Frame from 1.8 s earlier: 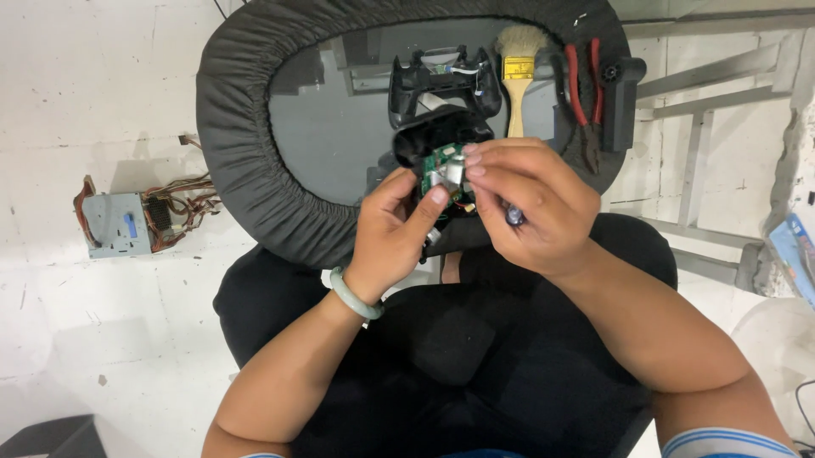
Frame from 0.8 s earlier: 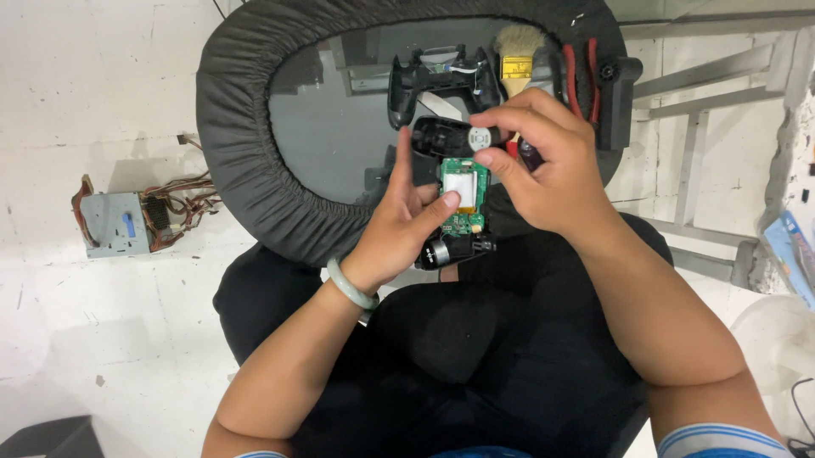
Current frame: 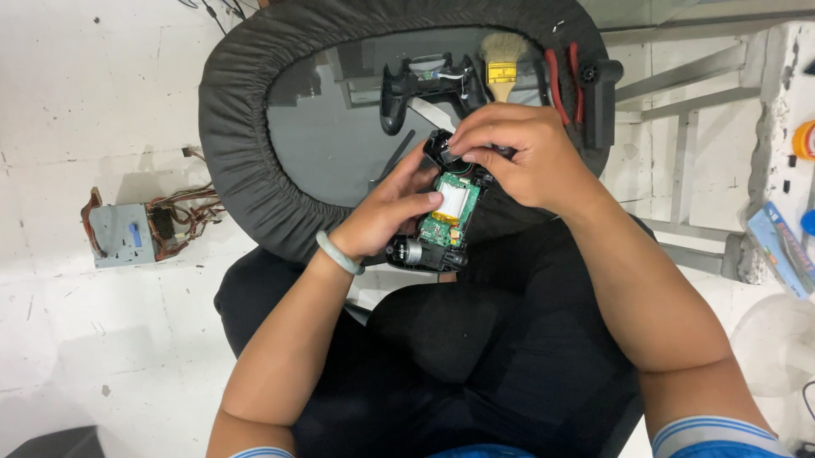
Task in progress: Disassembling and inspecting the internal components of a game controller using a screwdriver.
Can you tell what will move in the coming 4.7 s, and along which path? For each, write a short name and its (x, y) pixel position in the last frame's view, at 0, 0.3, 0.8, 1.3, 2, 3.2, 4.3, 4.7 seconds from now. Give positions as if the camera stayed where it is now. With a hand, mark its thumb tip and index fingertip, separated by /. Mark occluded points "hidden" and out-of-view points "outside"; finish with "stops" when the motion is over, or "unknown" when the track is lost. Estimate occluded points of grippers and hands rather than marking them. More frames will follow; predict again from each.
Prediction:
open game controller with green circuit board: (448, 204) (447, 207) (429, 171) (403, 170) (384, 200) (382, 274) (386, 237) (390, 237)
small screwdriver with dark blue and red handle: (504, 153) (527, 140) (571, 115) (509, 178) (513, 207) (505, 213) hidden hidden
round silver vibration motor: (452, 153) (449, 156) (416, 117) (357, 146) (321, 208) (308, 315) (317, 255) (321, 258)
left hand: (446, 199)/(440, 134) (445, 207)/(442, 136) (419, 170)/(408, 103) (407, 178)/(343, 108) (383, 220)/(310, 175) (379, 319)/(290, 274) (395, 254)/(313, 226) (399, 250)/(315, 228)
right hand: (456, 150)/(452, 151) (459, 144)/(449, 162) (535, 86)/(524, 71) (469, 163)/(457, 162) (429, 232)/(454, 210) (464, 279)/(464, 279) (466, 256)/(473, 246) (469, 249)/(476, 237)

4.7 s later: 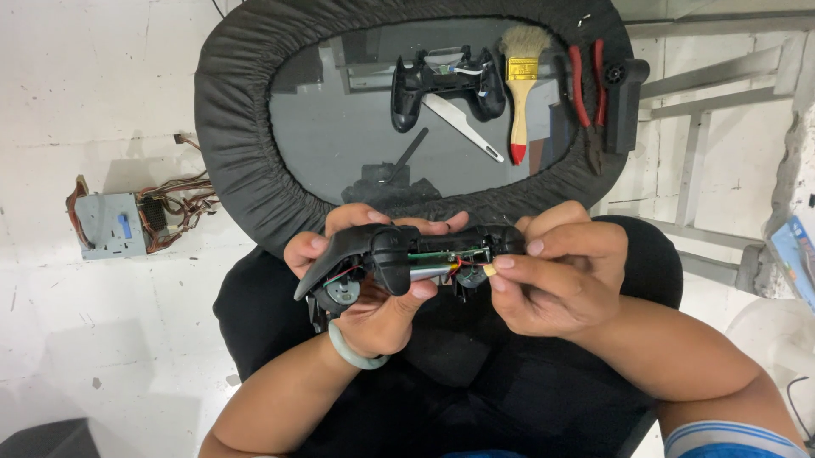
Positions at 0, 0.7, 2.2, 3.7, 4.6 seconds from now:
open game controller with green circuit board: (414, 261) (403, 268) (410, 264) (429, 251) (443, 264)
small screwdriver with dark blue and red handle: hidden (542, 232) (520, 261) (523, 230) (522, 235)
round silver vibration motor: (341, 289) (319, 296) (365, 329) (412, 333) (444, 350)
left hand: (426, 279)/(336, 257) (407, 289)/(307, 260) (366, 300)/(342, 318) (467, 277)/(366, 274) (475, 282)/(418, 277)
right hand: (497, 272)/(505, 260) (468, 277)/(480, 278) (468, 247)/(467, 239) (473, 213)/(469, 214) (466, 219)/(470, 224)

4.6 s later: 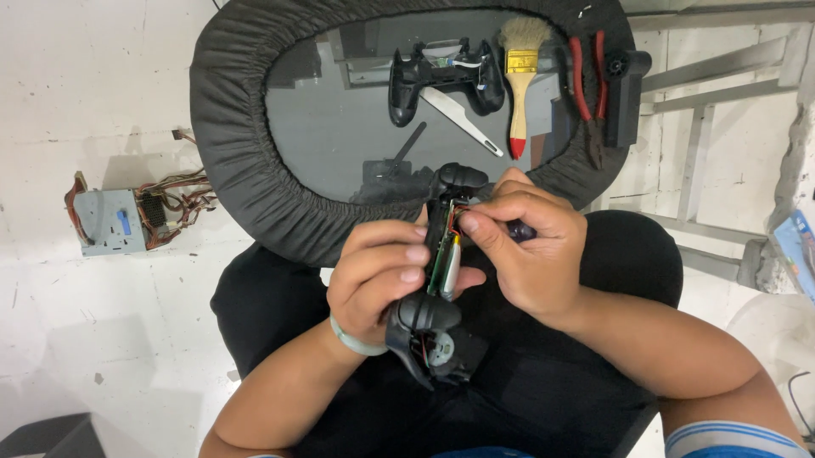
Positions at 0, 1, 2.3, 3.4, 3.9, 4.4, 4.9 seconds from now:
open game controller with green circuit board: (439, 261) (405, 173) (420, 172) (426, 174) (428, 182) (424, 173) (406, 180)
small screwdriver with dark blue and red handle: (520, 232) (499, 191) (476, 187) (478, 188) (470, 177) (480, 211) (506, 184)
round silver vibration motor: (439, 349) (335, 193) (377, 146) (397, 161) (400, 132) (393, 120) (384, 121)
left hand: (471, 279)/(413, 275) (418, 188)/(364, 118) (420, 186)/(421, 159) (428, 190)/(419, 145) (426, 176)/(427, 140) (414, 169)/(412, 148) (351, 117)/(449, 137)
right hand: (462, 216)/(467, 220) (461, 186)/(456, 153) (437, 194)/(449, 169) (436, 195)/(440, 176) (440, 182)/(431, 174) (442, 153)/(447, 176) (495, 106)/(476, 118)

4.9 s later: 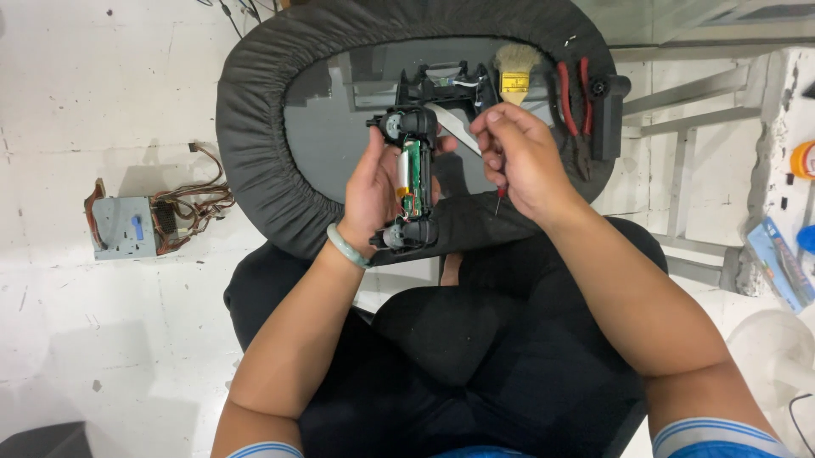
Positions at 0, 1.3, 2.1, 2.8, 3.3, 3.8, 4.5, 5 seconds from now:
open game controller with green circuit board: (411, 178) (349, 101) (357, 89) (380, 95) (388, 96) (401, 106) (422, 106) (414, 100)
black controller back shell: (447, 89) (447, 89) (447, 89) (472, 100) (587, 9) (443, 86) (518, 34) (519, 54)
small screwdriver with dark blue and red handle: (502, 188) hidden hidden (458, 193) stops
round silver vibration motor: (393, 125) (299, 97) (308, 99) (337, 120) (346, 116) (368, 124) (382, 135) (377, 133)
left hand: (365, 120)/(450, 141) (267, 96)/(281, 68) (279, 97)/(332, 75) (318, 101)/(322, 64) (321, 99)/(342, 67) (346, 105)/(361, 70) (365, 109)/(372, 98) (350, 95)/(384, 101)
right hand: (491, 116)/(474, 127) (484, 108)/(485, 105) (429, 152)/(424, 136) (481, 115)/(477, 88) (594, 37)/outside (462, 108)/(493, 66) (506, 75)/(507, 59) (500, 78)/(507, 87)

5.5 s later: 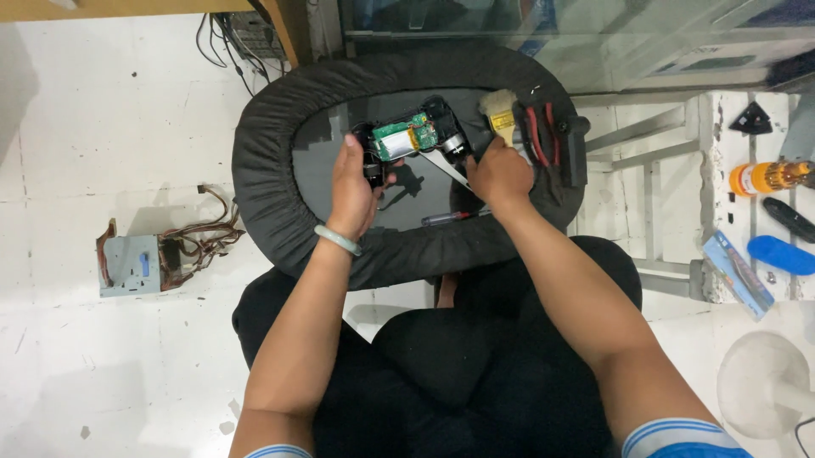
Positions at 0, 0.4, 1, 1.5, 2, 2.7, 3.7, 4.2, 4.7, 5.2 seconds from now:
open game controller with green circuit board: (404, 139) (419, 150) (421, 178) (412, 170) (424, 168) (425, 169) (419, 170) (420, 169) (411, 157) (416, 160)
black controller back shell: (469, 155) (464, 128) stops
round silver vibration motor: (372, 169) (391, 184) (396, 221) (391, 214) (405, 213) (399, 211) (392, 204) (393, 202) (380, 196) (385, 202)
left hand: (345, 135)/(375, 134) (366, 150)/(389, 148) (380, 184)/(399, 152) (369, 177)/(389, 149) (383, 181)/(399, 152) (379, 180)/(401, 152) (372, 165)/(398, 142) (372, 163)/(400, 142) (354, 157)/(384, 132) (357, 167)/(383, 137)
right hand: (471, 158)/(498, 152) (451, 144)/(455, 107) (450, 168)/(434, 135) (456, 152)/(461, 104) (449, 143)/(451, 143) (456, 139)/(457, 152) (422, 176)/(421, 158) (421, 174)/(426, 151) (480, 146)/(483, 145) (461, 148)/(470, 144)

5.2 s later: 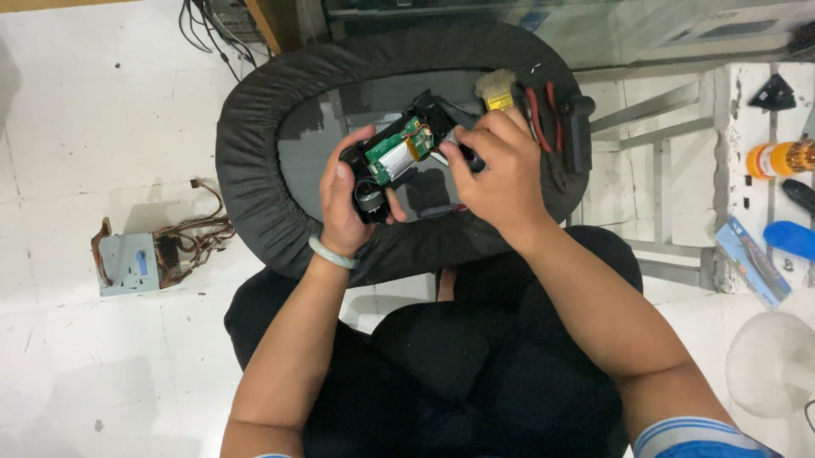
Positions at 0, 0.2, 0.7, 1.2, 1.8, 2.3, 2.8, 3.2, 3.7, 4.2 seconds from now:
open game controller with green circuit board: (400, 154) (399, 154) (382, 134) (385, 135) (382, 134) (385, 135) (384, 136) (380, 139) (368, 135) (375, 140)
round silver vibration motor: (369, 200) (369, 200) (377, 192) (397, 188) (406, 188) (397, 187) (391, 195) (388, 204) (398, 191) (394, 202)
left hand: (337, 164)/(365, 129) (334, 165)/(364, 129) (337, 176)/(349, 127) (364, 183)/(365, 129) (357, 180)/(359, 127) (352, 184)/(357, 129) (340, 191)/(351, 134) (344, 207)/(352, 148) (336, 196)/(341, 139) (343, 206)/(350, 147)
right hand: (447, 140)/(456, 135) (446, 139)/(454, 134) (390, 203)/(398, 186) (395, 198)/(404, 180) (396, 198)/(402, 179) (397, 195)/(394, 175) (391, 202)/(390, 186) (390, 210)/(387, 198) (396, 201)/(404, 182) (387, 211)/(395, 196)

